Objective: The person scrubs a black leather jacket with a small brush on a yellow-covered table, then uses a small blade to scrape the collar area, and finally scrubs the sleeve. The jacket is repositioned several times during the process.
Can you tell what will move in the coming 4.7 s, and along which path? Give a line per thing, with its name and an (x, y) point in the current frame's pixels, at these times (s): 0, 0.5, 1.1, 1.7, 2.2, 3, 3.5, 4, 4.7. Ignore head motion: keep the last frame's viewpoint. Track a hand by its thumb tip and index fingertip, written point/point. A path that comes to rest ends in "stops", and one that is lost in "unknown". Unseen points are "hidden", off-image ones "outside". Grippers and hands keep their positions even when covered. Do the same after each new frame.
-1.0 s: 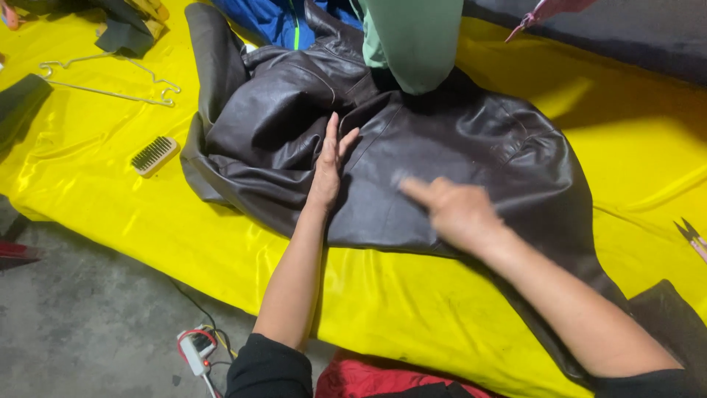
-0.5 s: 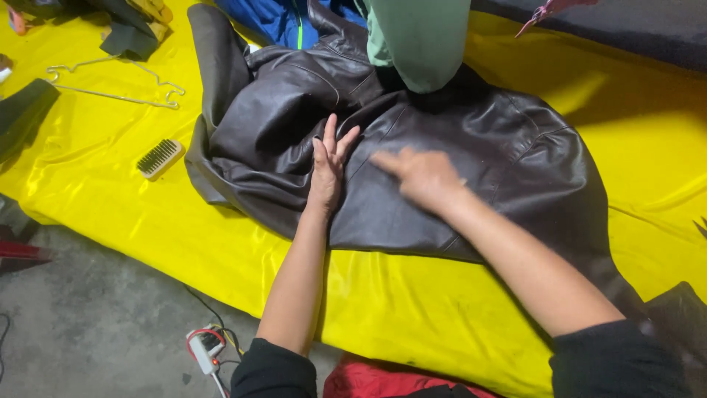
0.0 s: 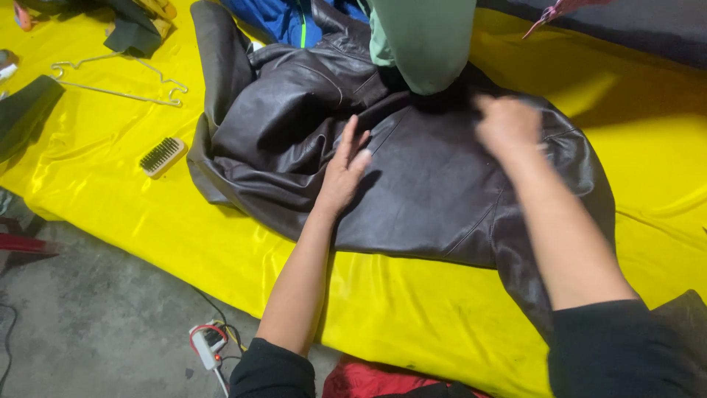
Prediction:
small grey cloth pad: (475, 99) (528, 132) (437, 230) (518, 151) (478, 118) (539, 88) hidden hidden hidden
left hand: (367, 156)/(354, 118) (385, 173)/(383, 144) (387, 171)/(384, 142) (385, 172)/(382, 144) (383, 174)/(382, 144) (379, 177)/(380, 148) (383, 173)/(384, 146) (371, 167)/(376, 147) (310, 262)/(314, 230)
right hand: (487, 120)/(471, 109) (537, 166)/(518, 142) (482, 250)/(446, 228) (526, 181)/(505, 157) (496, 151)/(471, 128) (560, 119)/(542, 98) unknown

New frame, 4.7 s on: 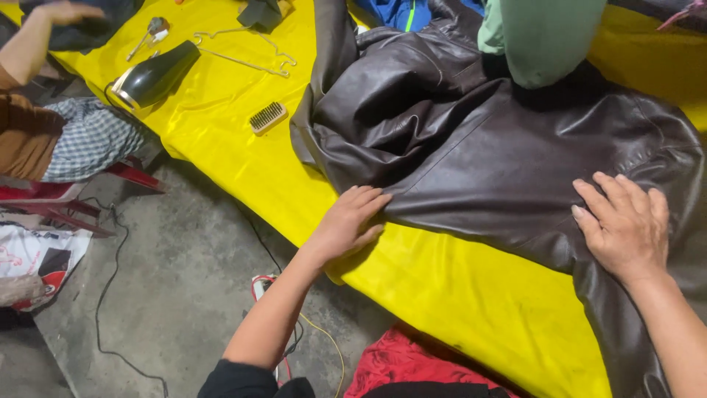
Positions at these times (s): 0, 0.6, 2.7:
left hand: (383, 226)/(392, 198) (248, 199)/(247, 186) unknown
right hand: (578, 211)/(580, 185) (557, 205)/(570, 172) (279, 226)/(272, 193)

